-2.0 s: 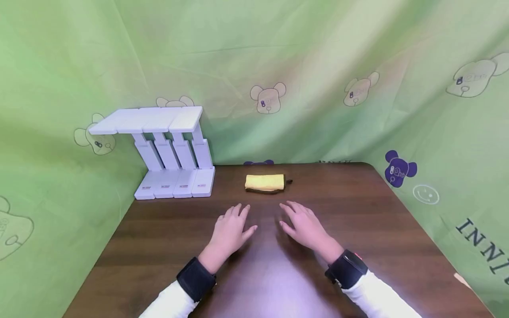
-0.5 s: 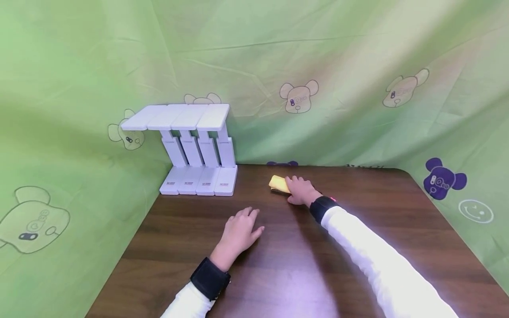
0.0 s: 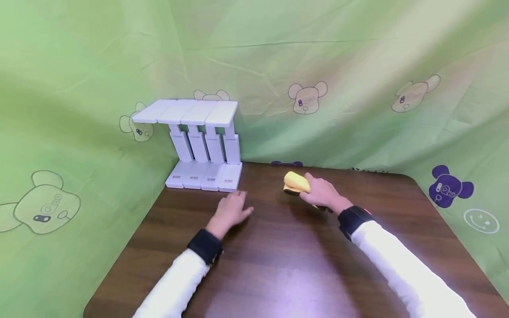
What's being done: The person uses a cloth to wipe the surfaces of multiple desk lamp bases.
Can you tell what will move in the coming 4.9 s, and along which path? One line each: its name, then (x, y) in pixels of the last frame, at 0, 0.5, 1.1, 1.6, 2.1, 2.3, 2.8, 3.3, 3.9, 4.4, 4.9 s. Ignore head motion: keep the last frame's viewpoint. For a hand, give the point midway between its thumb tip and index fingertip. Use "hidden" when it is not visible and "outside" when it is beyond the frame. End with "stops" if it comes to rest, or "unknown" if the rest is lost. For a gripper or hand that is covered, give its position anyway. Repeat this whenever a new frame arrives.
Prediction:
yellow cloth with black trim: (301, 185) (324, 194) (308, 194) (276, 194) (273, 197) (271, 196) (272, 195) (270, 203) (269, 209) (267, 206) (272, 213)
white folding desk lamp: (231, 148) (234, 147) (272, 166) (278, 170) stops
left hand: (249, 202) (243, 193) (277, 223) (279, 233) (279, 234) (279, 234) (279, 234) (277, 236) (277, 238) (277, 238) (260, 197)
right hand: (306, 191) (331, 201) (314, 201) (276, 198) (274, 203) (276, 199) (277, 199) (274, 206) (272, 213) (269, 210) (275, 214)

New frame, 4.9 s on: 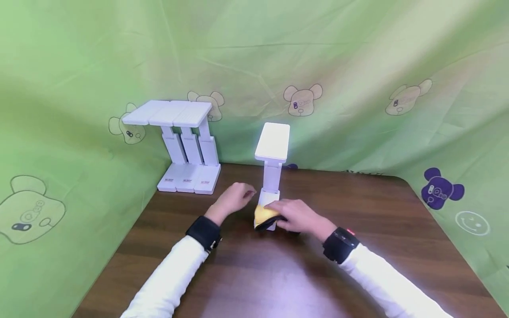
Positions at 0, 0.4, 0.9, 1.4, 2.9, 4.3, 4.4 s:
yellow cloth with black trim: (268, 216) (259, 223) (255, 225) (299, 209) (297, 236) (286, 208) (279, 208)
left hand: (256, 200) (266, 210) (267, 209) (267, 212) (266, 212) (270, 198) (276, 196)
right hand: (271, 218) (265, 226) (261, 226) (299, 204) (294, 237) (289, 204) (284, 203)

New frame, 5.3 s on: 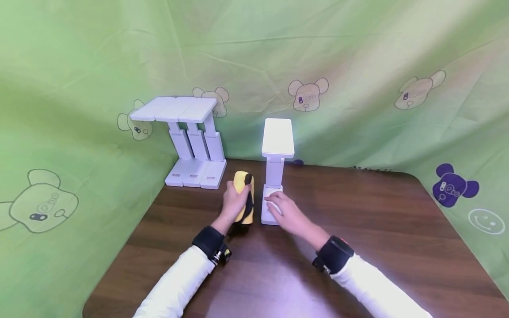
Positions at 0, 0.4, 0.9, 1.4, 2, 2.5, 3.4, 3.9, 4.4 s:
yellow cloth with black trim: (244, 197) (252, 196) (256, 204) (256, 202) (246, 218) (261, 204) (272, 210) (292, 202) (301, 205)
white folding desk lamp: (274, 170) (274, 170) (274, 170) (274, 170) (276, 170) (312, 162) (420, 157) stops
left hand: (245, 187) (252, 189) (256, 194) (257, 192) (248, 205) (260, 190) (273, 195) (288, 183) (298, 191)
right hand: (267, 204) (278, 212) (277, 216) (277, 215) (270, 216) (319, 209) (409, 199) (318, 184) (305, 189)

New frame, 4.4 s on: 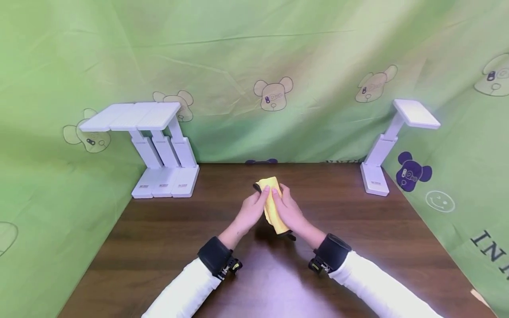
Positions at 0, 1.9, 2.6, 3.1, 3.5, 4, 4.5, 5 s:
yellow cloth with black trim: (274, 206) (290, 200) (278, 209) (250, 198) (249, 202) (249, 210) (262, 217) (242, 218)
white folding desk lamp: (181, 151) (181, 150) (230, 169) (252, 176) stops
left hand: (269, 192) (192, 192) (242, 219) (242, 233) (241, 234) (240, 234) (243, 233) (246, 207)
right hand: (276, 189) (292, 190) (275, 199) (252, 201) (250, 206) (249, 212) (259, 216) (243, 224)

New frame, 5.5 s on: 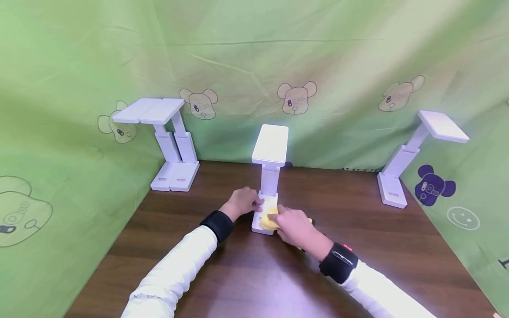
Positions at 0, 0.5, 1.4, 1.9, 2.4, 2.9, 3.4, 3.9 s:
yellow cloth with black trim: (272, 221) (282, 223) (281, 245) (259, 243) (306, 217) (284, 207) (284, 206) (285, 233)
left hand: (263, 207) (263, 211) (264, 217) (260, 218) (268, 223) stops
right hand: (272, 226) (281, 228) (276, 245) (259, 244) (301, 207) (286, 200) (287, 197) (284, 218)

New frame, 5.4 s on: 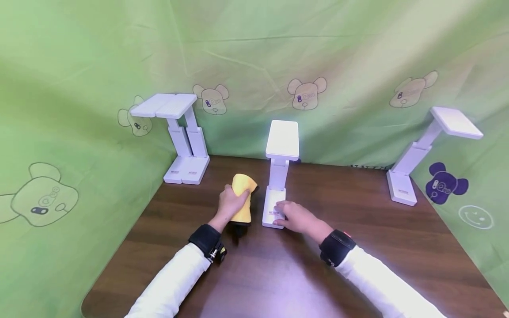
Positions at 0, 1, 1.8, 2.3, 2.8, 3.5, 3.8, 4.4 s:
yellow cloth with black trim: (243, 201) (257, 213) (257, 216) (257, 202) (256, 199) (269, 209) (272, 210) (273, 212)
white folding desk lamp: (279, 171) (279, 171) (279, 171) (282, 174) (309, 164) (379, 152) (383, 152) (391, 155)
left hand: (242, 193) (260, 204) (259, 207) (256, 195) (253, 190) (268, 199) (271, 200) (272, 202)
right hand: (276, 220) (276, 222) (276, 224) (275, 227) (314, 214) (380, 194) (384, 195) (394, 196)

